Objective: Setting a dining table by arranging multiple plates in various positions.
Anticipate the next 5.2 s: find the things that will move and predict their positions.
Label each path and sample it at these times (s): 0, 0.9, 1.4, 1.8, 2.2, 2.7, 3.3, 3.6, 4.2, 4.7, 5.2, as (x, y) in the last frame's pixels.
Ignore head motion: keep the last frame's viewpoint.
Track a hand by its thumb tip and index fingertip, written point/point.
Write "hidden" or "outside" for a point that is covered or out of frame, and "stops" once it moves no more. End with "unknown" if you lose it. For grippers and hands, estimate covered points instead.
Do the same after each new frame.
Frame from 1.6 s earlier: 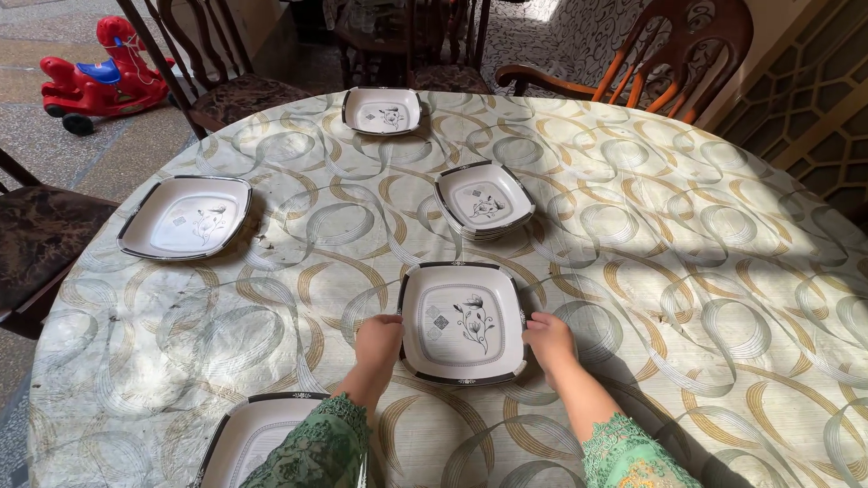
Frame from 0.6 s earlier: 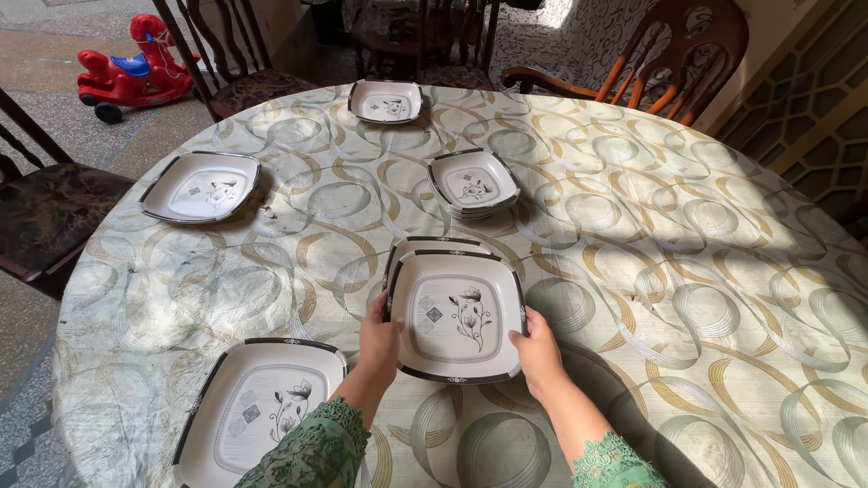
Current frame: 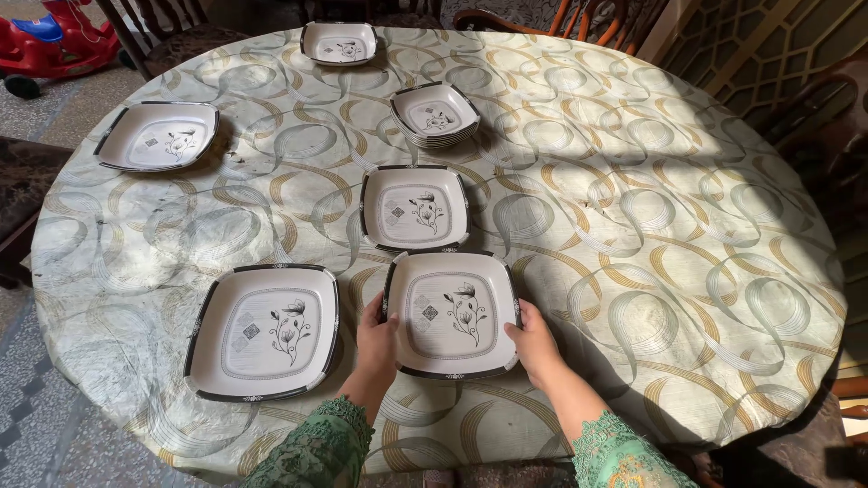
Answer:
square white floral plate with black rim: (452, 313) (475, 344) (479, 334) (472, 323) stops
square white floral plate with black rim: (414, 207) (414, 207) (414, 207) (414, 207) (414, 207) (408, 210) (410, 201) (434, 199) (601, 226) (694, 275) (700, 286)
left hand: (395, 314)/(383, 292) (417, 350)/(405, 323) (416, 327)/(400, 308) (383, 253)/(372, 238) (359, 224)/(348, 211) (362, 217)/(348, 208) (364, 200)/(350, 197) (383, 195)/(367, 193) (541, 218)/(513, 214) (640, 261)/(602, 252) (632, 268)/(606, 263)
right hand: (506, 323)/(513, 300) (534, 353)/(538, 328) (532, 334)/(539, 313) (522, 270)/(520, 253) (473, 233)/(470, 219) (460, 220)/(465, 207) (462, 206)/(469, 195) (490, 199)/(493, 194) (643, 222)/(636, 219) (720, 271)/(710, 266) (712, 271)/(708, 262)

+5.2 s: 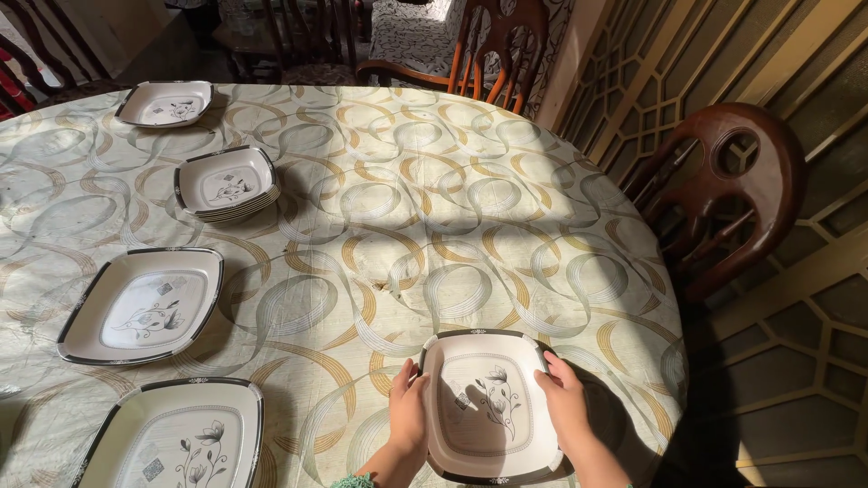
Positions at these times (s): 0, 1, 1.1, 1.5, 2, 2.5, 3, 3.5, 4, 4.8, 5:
square white floral plate with black rim: (490, 405) (499, 415) (498, 418) (502, 420) (504, 414) (515, 390) (501, 396) (536, 431) (537, 418) (529, 432) (533, 435)
left hand: (424, 377)/(411, 364) (431, 374)/(416, 349) (431, 375)/(416, 351) (431, 379)/(418, 357) (341, 322)/(347, 308) (138, 329)/(145, 315) (168, 329)/(168, 310) (434, 370)/(435, 356) (466, 383)/(465, 352) (451, 381)/(443, 356) (414, 344)/(410, 326)
right hand: (538, 373)/(545, 358) (552, 397)/(552, 355) (552, 399)/(551, 357) (556, 404)/(555, 361) (543, 351)/(547, 327) (394, 300)/(395, 277) (440, 347)/(478, 314) (573, 377)/(578, 351) (590, 394)/(582, 353) (572, 398)/(573, 352) (558, 377)/(561, 335)

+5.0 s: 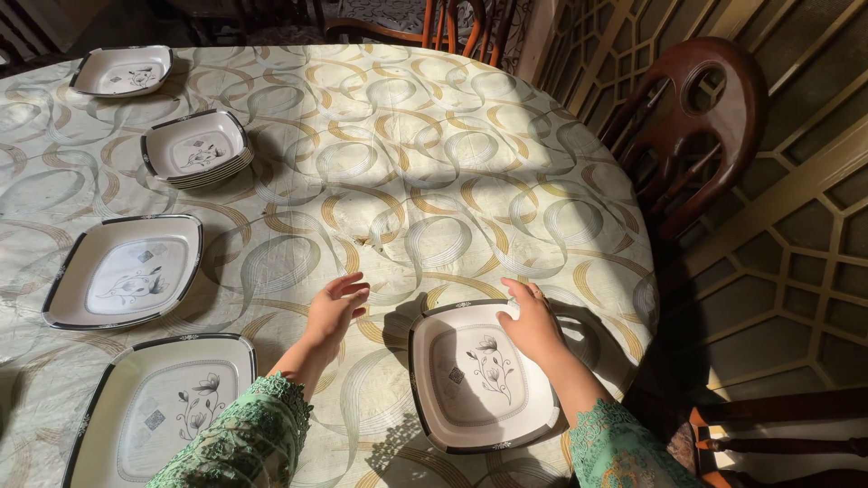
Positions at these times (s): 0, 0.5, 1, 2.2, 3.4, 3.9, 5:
square white floral plate with black rim: (125, 271) (125, 271) (125, 271) (153, 275) (516, 222) (539, 207) (527, 192)
left hand: (365, 291)/(363, 275) (228, 291)/(229, 274) (89, 329)/(86, 313) (79, 316)/(70, 298) (460, 238)/(454, 232) (492, 237)/(485, 224) (397, 250)/(398, 241)
right hand: (499, 316)/(503, 279) (400, 292)/(404, 265) (292, 297)/(297, 273) (218, 291)/(237, 267) (567, 247)/(571, 229) (587, 224)/(588, 208) (559, 220)/(572, 221)

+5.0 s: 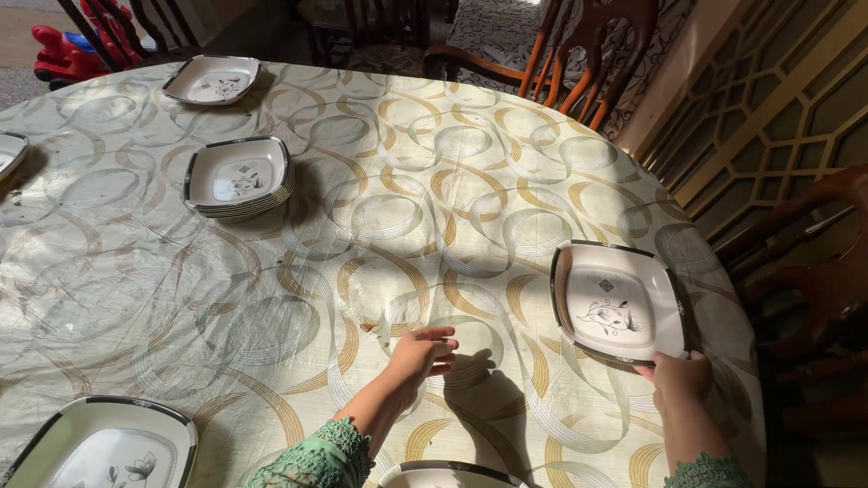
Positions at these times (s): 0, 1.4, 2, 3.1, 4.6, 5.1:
left hand: (447, 345)/(452, 331) outside outside outside outside outside
right hand: (655, 353)/(672, 356) (45, 330)/(93, 296) outside outside outside outside/(4, 133)

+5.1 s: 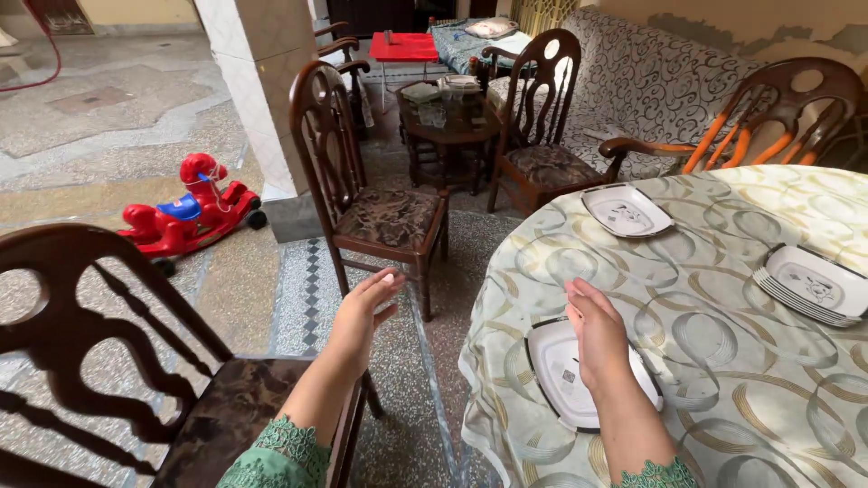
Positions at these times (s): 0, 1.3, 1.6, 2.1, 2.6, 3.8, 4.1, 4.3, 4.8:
square white floral plate with black rim: (627, 211) (627, 211) (627, 211) (627, 211) (627, 211) (585, 242) (590, 243) (590, 243) (587, 256)
left hand: (386, 280)/(394, 270) (536, 165)/(548, 177) (565, 157)/(574, 171) (594, 155)/(604, 171) (622, 141)/(635, 159) (602, 200)/(606, 185) (607, 188)/(606, 188) (613, 179)/(610, 186) (608, 194)/(608, 199)
right hand: (575, 295)/(573, 281) (635, 232)/(646, 234) (648, 222)/(658, 223) (650, 208)/(665, 214) (662, 205)/(678, 215) (631, 230)/(643, 243) (616, 231)/(630, 240) stops

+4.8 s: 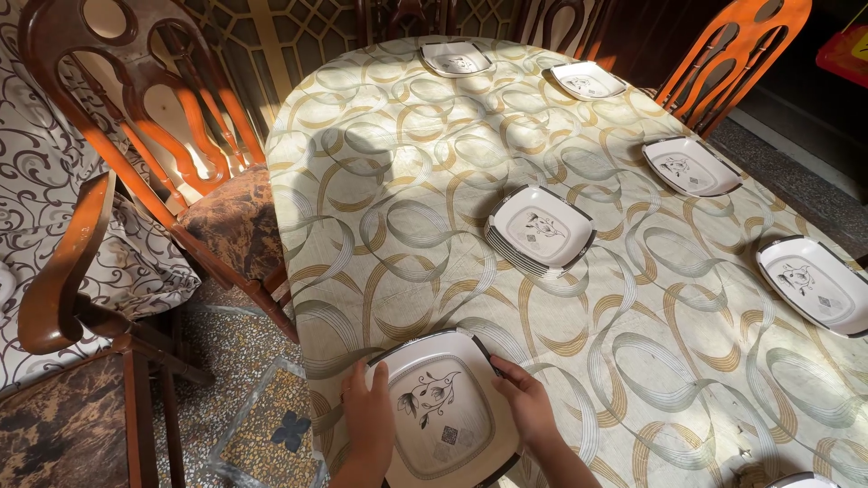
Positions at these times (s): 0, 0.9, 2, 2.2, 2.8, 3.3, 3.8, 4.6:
square white floral plate with black rim: (442, 409) (468, 457) (464, 435) stops
left hand: (382, 368)/(366, 362) (396, 421)/(388, 407) (403, 436)/(383, 411) (407, 426)/(391, 403) (440, 378)/(429, 359) (398, 329)/(387, 318) (389, 308)/(376, 298) (432, 313)/(430, 300)
right hand: (497, 380)/(491, 362) (542, 434)/(533, 408) (548, 427)/(550, 385) (554, 424)/(556, 384) (584, 404)/(588, 371) (558, 334)/(563, 306) (530, 267)/(536, 238) (537, 265)/(532, 253)

